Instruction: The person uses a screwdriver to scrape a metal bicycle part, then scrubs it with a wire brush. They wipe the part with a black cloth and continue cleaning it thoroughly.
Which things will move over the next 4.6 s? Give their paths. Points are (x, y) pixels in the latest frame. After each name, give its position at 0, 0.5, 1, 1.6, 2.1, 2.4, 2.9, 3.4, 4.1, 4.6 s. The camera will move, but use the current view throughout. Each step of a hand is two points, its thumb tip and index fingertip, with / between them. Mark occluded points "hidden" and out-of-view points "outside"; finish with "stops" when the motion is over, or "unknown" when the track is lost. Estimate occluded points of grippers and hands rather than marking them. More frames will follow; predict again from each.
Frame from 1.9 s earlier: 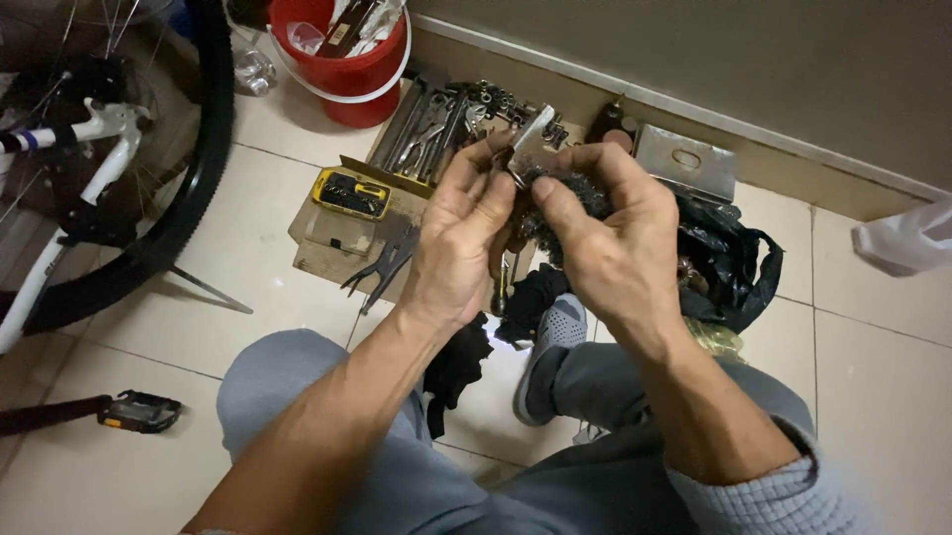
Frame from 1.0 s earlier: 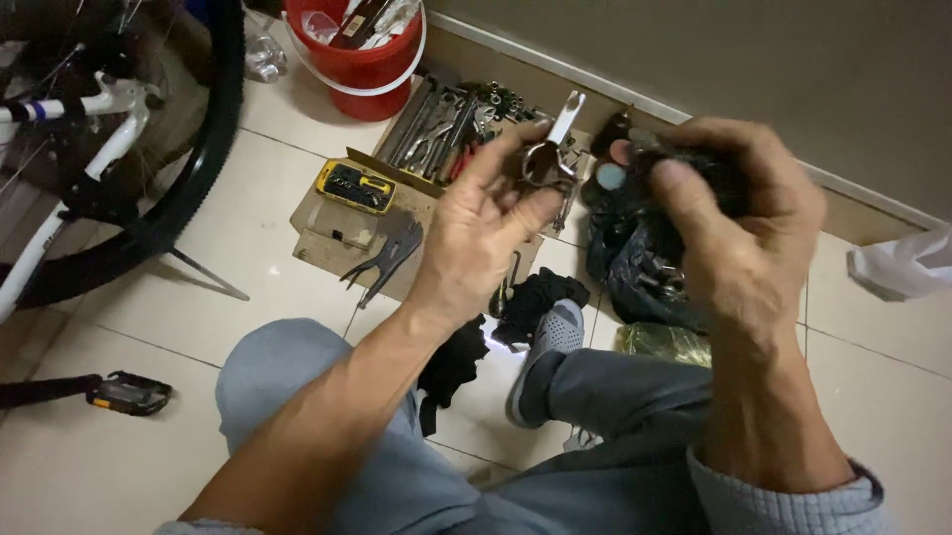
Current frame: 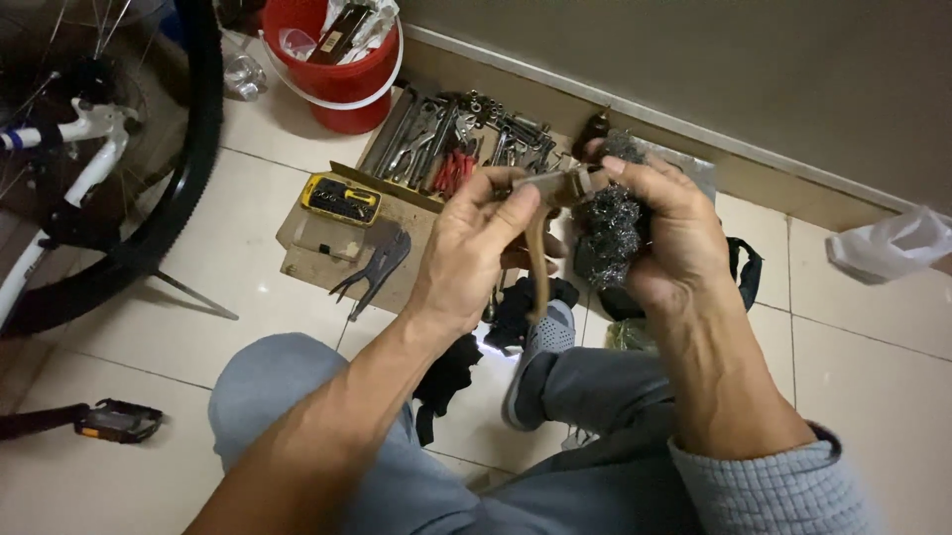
metal brake lever with tan handle: (541, 204) (522, 199) (531, 196) (529, 195) (536, 199) (531, 184) (531, 183) (529, 184) (526, 179) (519, 189)
steel wool scrubber: (611, 223) (640, 187) (585, 225) (600, 222) (590, 225) (578, 230) (575, 236) (574, 223) (578, 221) (571, 201)
left hand: (534, 195)/(543, 185) (511, 190)/(520, 174) (509, 197)/(521, 184) (513, 201)/(523, 193) (528, 198)/(529, 194) (531, 205)/(519, 158) (526, 201)/(512, 157) (523, 198)/(511, 160) (519, 196)/(513, 156) (510, 197)/(507, 164)
right hand: (600, 162)/(625, 154) (605, 179)/(616, 148) (558, 210)/(563, 205) (581, 198)/(590, 186) (561, 197)/(564, 186) (557, 203)/(554, 194) (544, 211)/(544, 208) (552, 198)/(555, 192) (545, 199)/(551, 194) (553, 178)/(559, 164)

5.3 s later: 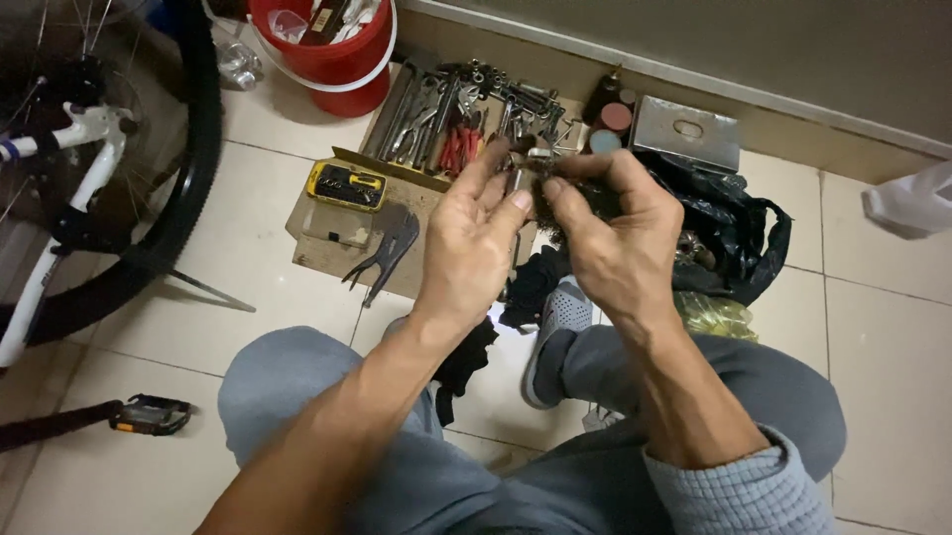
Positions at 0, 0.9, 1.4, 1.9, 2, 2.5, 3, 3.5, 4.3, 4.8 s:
metal brake lever with tan handle: (525, 168) (522, 198) (526, 218) (528, 212) (516, 207) (524, 215) (519, 212) (520, 209) (421, 213) (385, 221)
steel wool scrubber: (583, 202) (558, 199) (596, 192) (582, 212) (547, 215) (569, 221) (576, 215) (582, 213) (504, 382) (498, 382)
black cloth: (467, 357) (467, 357) (467, 357) (467, 357) (467, 357) (467, 357) (467, 357) (467, 357) (467, 357) (412, 317)
left hand: (522, 191)/(508, 138) (522, 214)/(532, 177) (521, 219)/(530, 184) (515, 221)/(532, 188) (519, 219)/(538, 184) (514, 220)/(524, 187) (507, 225)/(523, 187) (505, 213)/(514, 176) (400, 197)/(401, 177) (368, 212)/(363, 194)
right hand: (545, 182)/(554, 168) (541, 181)/(543, 176) (585, 169)/(587, 163) (564, 183)/(561, 179) (536, 183)/(529, 187) (559, 195)/(558, 202) (566, 196)/(567, 201) (559, 199)/(559, 196) (499, 345)/(509, 345) (457, 360)/(475, 357)

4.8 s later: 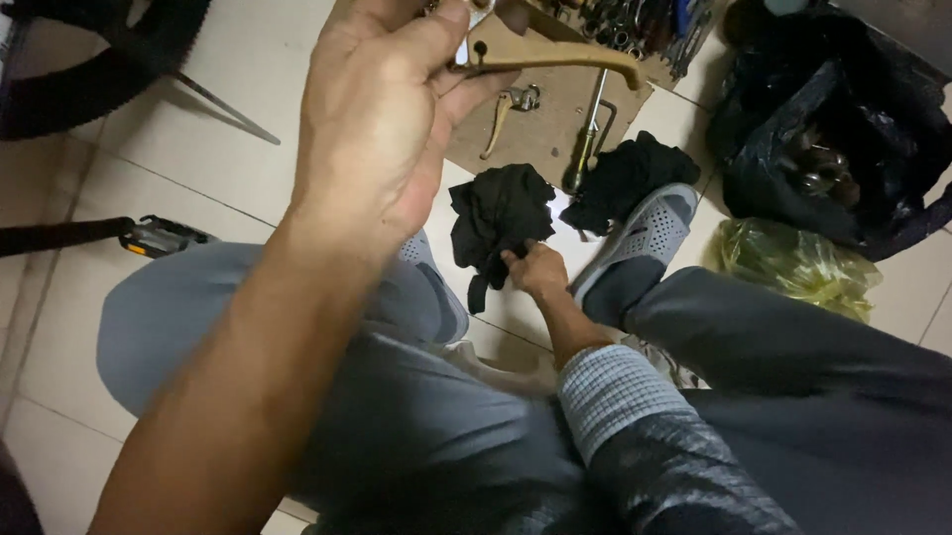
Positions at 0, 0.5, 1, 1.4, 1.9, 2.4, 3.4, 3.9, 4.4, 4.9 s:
metal brake lever with tan handle: (494, 45) (441, 40) (451, 5) (513, 48) (596, 106) (574, 31) outside outside (601, 46) (567, 91)
black cloth: (500, 218) (434, 228) (522, 210) (576, 60) (684, 65) (667, 79) (718, 66) (702, 99) (710, 118) (744, 105)
left hand: (465, 19)/outside (411, 13)/outside outside (545, 25)/outside (581, 82)/outside (585, 101)/outside (578, 85)/outside (540, 118)/outside (571, 85)/outside (584, 60)/outside
right hand: (505, 251)/(524, 251) (533, 191)/(540, 198) (633, 189)/(610, 126) (570, 64)/(602, 27) (641, 30)/(685, 28) (622, 61)/(653, 19) (672, 66)/(664, 23) (647, 98)/(669, 45) (669, 98)/(728, 26) (709, 55)/(705, 21)

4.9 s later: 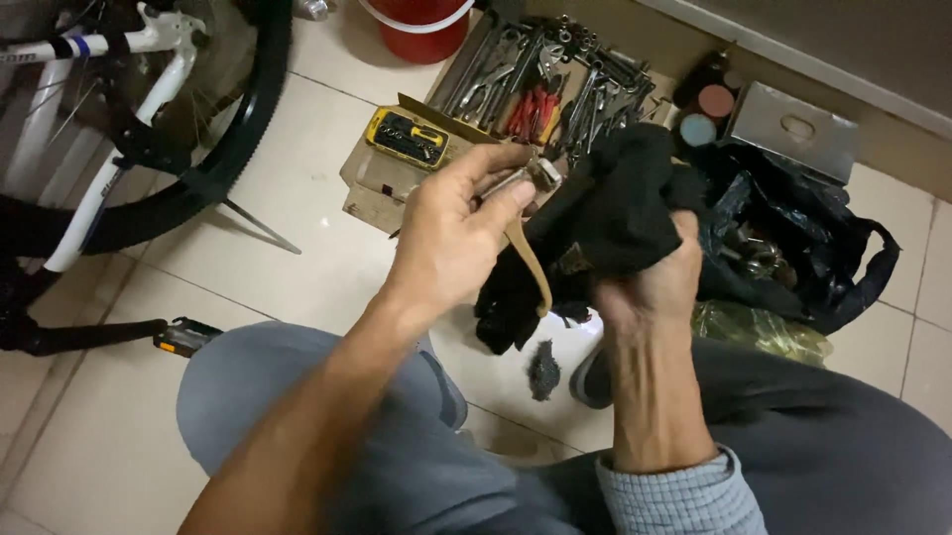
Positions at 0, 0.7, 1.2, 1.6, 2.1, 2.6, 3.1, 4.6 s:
metal brake lever with tan handle: (521, 208) (519, 204) (539, 197) (537, 203) (528, 202) (533, 201) (526, 202) (543, 200)
black cloth: (602, 215) (563, 220) (578, 231) (583, 244) (601, 225) (581, 226) (581, 223) (613, 203)
left hand: (528, 190)/(535, 155) (538, 201)/(558, 180) (545, 210)/(548, 180) (548, 213)/(545, 186) (545, 218)/(543, 175) (543, 179)/(539, 153) (535, 164)/(536, 145) (538, 192)/(536, 142)
right hand: (609, 184)/(605, 164) (562, 188)/(561, 185) (615, 166)/(597, 180) (645, 157)/(625, 171) (628, 176)/(651, 147) (588, 184)/(594, 154) (616, 172)/(604, 155) (612, 187)/(643, 160)

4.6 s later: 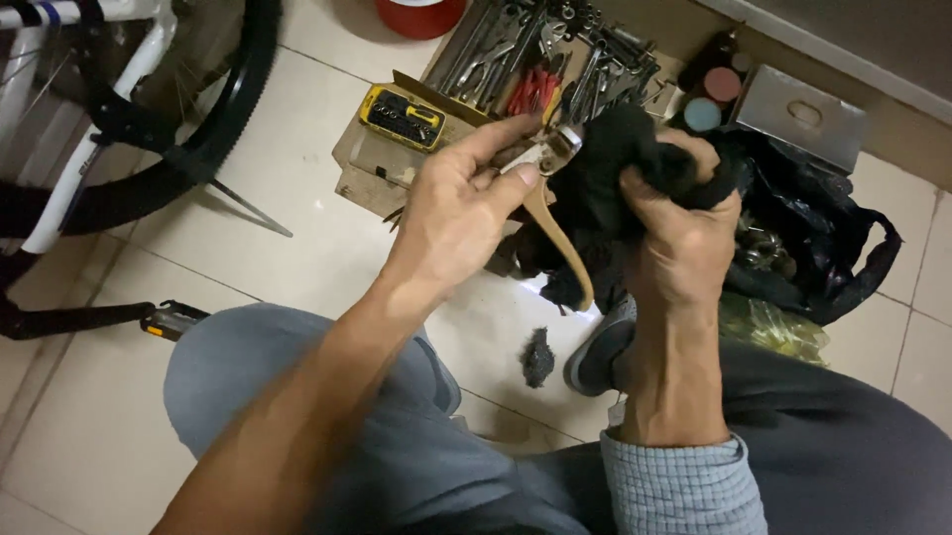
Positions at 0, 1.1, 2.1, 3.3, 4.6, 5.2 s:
metal brake lever with tan handle: (538, 181) (486, 146) (500, 209) (525, 195) (507, 178) (528, 163)
black cloth: (613, 186) (586, 242) (561, 221) (594, 197) (576, 206) (569, 217)
left hand: (534, 173)/(533, 119) (471, 135)/(473, 92) (549, 203)/(538, 188) (538, 203)/(546, 148) (521, 174)/(521, 124) (557, 183)/(527, 162)
right hand: (612, 169)/(646, 141) (571, 229)/(586, 213) (533, 255)/(538, 233) (568, 202)/(594, 140) (595, 178)/(619, 159) (611, 144)/(615, 132)

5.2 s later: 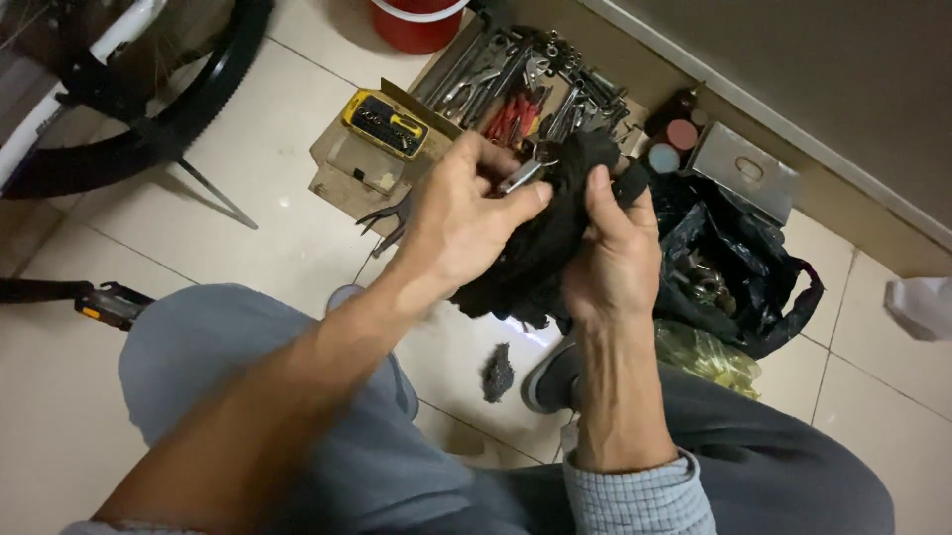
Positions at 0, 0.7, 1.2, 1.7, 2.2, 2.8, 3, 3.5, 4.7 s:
metal brake lever with tan handle: (522, 175) (544, 174) (526, 175) (527, 176) (530, 173) (541, 175) (543, 179) (541, 169) (543, 194)
black cloth: (553, 230) (577, 213) (568, 213) (575, 217) (574, 218) (578, 221) (576, 224) (588, 218) (577, 222)
left hand: (548, 196)/(520, 175) (555, 216)/(553, 145) (529, 208)/(546, 140) (525, 204)/(541, 136) (528, 200)/(536, 135) (550, 202)/(544, 158) (542, 201)/(551, 168) (551, 182)/(544, 161) (538, 214)/(550, 172)
right hand: (597, 168)/(601, 157) (592, 161)/(618, 146) (566, 139)/(588, 131) (584, 141)/(597, 137) (596, 145)/(610, 142) (611, 159)/(616, 155) (607, 174)/(617, 161) (599, 146)/(621, 135) (581, 153)/(594, 151)

